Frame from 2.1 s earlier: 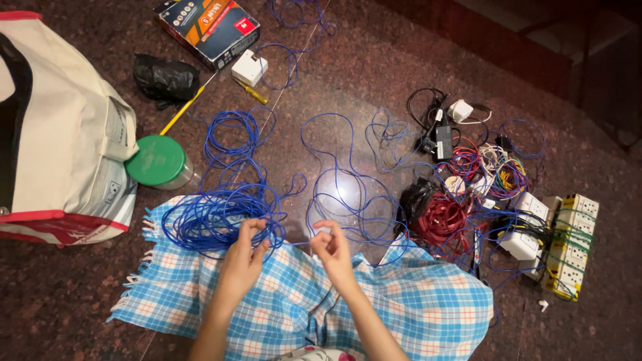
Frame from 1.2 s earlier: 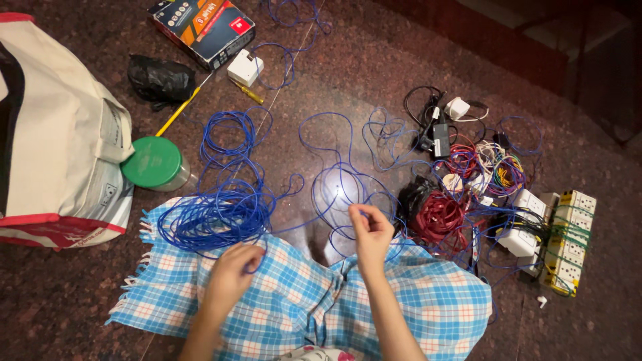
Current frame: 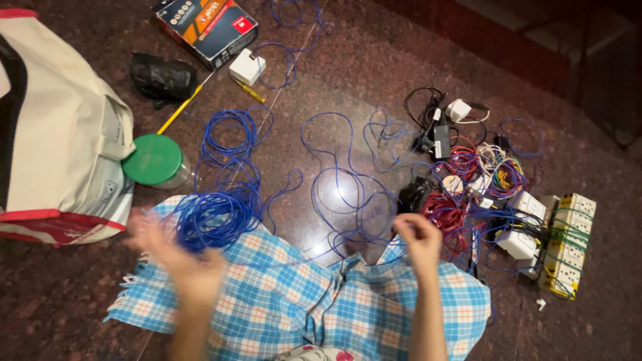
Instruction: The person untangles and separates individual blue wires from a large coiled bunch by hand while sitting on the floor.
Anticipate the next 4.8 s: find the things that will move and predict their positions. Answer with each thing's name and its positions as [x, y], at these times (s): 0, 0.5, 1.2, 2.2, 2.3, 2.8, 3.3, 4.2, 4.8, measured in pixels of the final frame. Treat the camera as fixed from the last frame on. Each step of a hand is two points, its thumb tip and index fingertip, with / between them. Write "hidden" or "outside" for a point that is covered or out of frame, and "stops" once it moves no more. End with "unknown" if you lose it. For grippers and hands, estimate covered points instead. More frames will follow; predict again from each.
large blue wire bundle: [217, 219] [205, 220] [202, 221] [227, 218] [221, 220] [211, 230] [237, 216] [222, 239] [222, 222]
left hand: [208, 246]/[136, 223] [302, 244]/[300, 247] [321, 234]/[302, 241] [264, 230]/[244, 232] [200, 221]/[202, 222] [286, 232]/[281, 235] [281, 244]/[276, 236] [206, 232]/[195, 231] [235, 230]/[241, 227]
right hand: [397, 224]/[398, 220] [456, 222]/[457, 221] [349, 225]/[350, 240] [386, 217]/[390, 237] [462, 225]/[461, 230] [358, 216]/[358, 200] [282, 271]/[307, 281] [425, 202]/[432, 231] [279, 240]/[278, 223]

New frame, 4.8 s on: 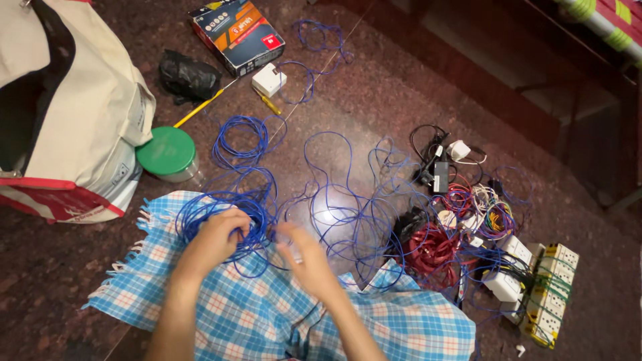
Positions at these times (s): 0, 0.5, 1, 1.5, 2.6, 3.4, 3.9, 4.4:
large blue wire bundle: [227, 223] [229, 218] [232, 220] [231, 216] [241, 216] [240, 220] stops
left hand: [237, 233]/[244, 230] [248, 255]/[246, 238] [253, 257]/[243, 236] [254, 258]/[252, 234] [269, 260]/[281, 250] [271, 254]/[267, 238] [265, 253]/[269, 241] [265, 257]/[262, 256]
right hand: [280, 248]/[282, 231] [280, 252]/[282, 257] [267, 270]/[281, 282] [268, 274]/[267, 267] [287, 251]/[285, 248] [279, 265]/[277, 259] [278, 264]/[274, 259] [271, 268]/[269, 262]

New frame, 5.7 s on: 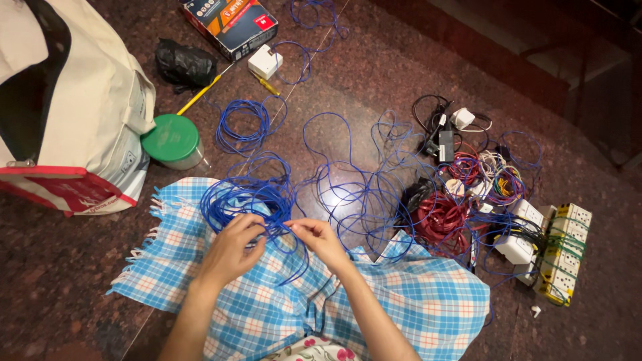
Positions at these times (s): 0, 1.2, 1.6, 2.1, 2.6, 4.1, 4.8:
left hand: [265, 241]/[263, 231] [292, 238]/[282, 231] [276, 239]/[271, 240] [260, 221]/[256, 209] [277, 246]/[293, 210] [244, 201]/[204, 168] [299, 226]/[296, 199]
right hand: [295, 229]/[287, 229] [303, 235]/[298, 239] [299, 242]/[294, 241] [310, 232]/[308, 237] [317, 228]/[304, 239] [357, 219]/[355, 227] [362, 221]/[363, 233]

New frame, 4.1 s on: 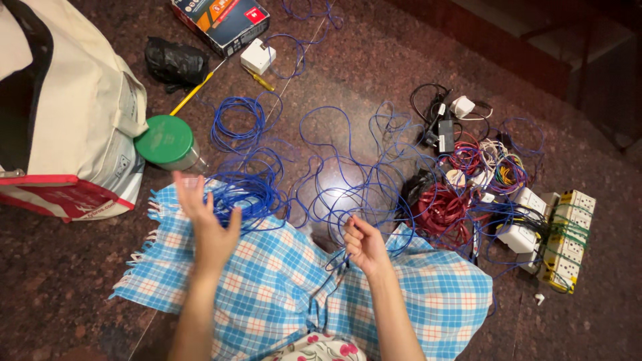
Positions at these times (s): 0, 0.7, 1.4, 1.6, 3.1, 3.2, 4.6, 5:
large blue wire bundle: [241, 199] [238, 201] [249, 203] [251, 204] [258, 228] [259, 228] [268, 226] [273, 225]
left hand: [238, 205]/[195, 174] [296, 227]/[293, 200] [310, 240]/[311, 236] [312, 246]/[304, 242] [274, 226]/[266, 206] [272, 223]/[265, 204] [239, 269]/[249, 254] [282, 220]/[278, 203]
right hand: [356, 217]/[354, 225] [360, 218]/[362, 231] [320, 223]/[319, 228] [316, 227]/[329, 245] [293, 219]/[315, 232] [300, 219]/[320, 235] [340, 227]/[357, 240] [346, 225]/[360, 237]

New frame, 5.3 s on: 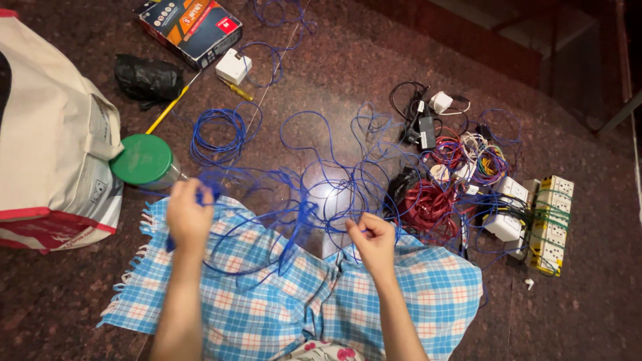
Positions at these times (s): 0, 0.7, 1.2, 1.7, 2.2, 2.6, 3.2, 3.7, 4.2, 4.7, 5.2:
large blue wire bundle: [241, 216] [215, 209] [219, 216] [211, 211] [216, 207] [219, 214] [222, 219] [220, 221] [218, 217] [216, 217] [218, 222]
left hand: [206, 191]/[200, 188] [293, 231]/[298, 219] [198, 217]/[216, 198] [181, 254]/[187, 234] [268, 238]/[260, 208] [265, 241]/[273, 226] [274, 241]/[278, 233] [275, 244]/[276, 235] [247, 226]/[254, 226] [253, 250]/[249, 248] [250, 272]/[260, 256]
right hand: [347, 222]/[364, 238] [291, 251]/[289, 257] [352, 224]/[362, 246] [307, 236]/[309, 242] [273, 267]/[273, 267] [321, 226]/[317, 229] [320, 231]/[307, 220] [296, 241]/[280, 233] [290, 250]/[285, 244] [274, 261]/[277, 257] [266, 266]/[266, 259]

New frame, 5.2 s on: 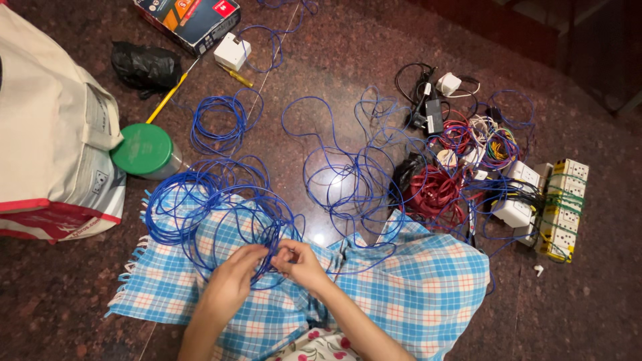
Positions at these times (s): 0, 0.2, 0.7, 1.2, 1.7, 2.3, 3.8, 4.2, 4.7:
left hand: [254, 269]/[264, 252] [266, 251]/[271, 242] [277, 241]/[272, 226] [250, 258]/[253, 249] [230, 296]/[233, 299] [135, 235]/[137, 236] [273, 233]/[271, 226] [267, 263]/[281, 232] [285, 211]/[289, 201]
right hand: [271, 261]/[271, 254] [270, 263]/[271, 259] [265, 270]/[267, 265] [268, 263]/[270, 257] [293, 237]/[291, 236] [298, 236]/[294, 237] [300, 244]/[298, 241] [308, 225]/[307, 223] [282, 246]/[283, 242]

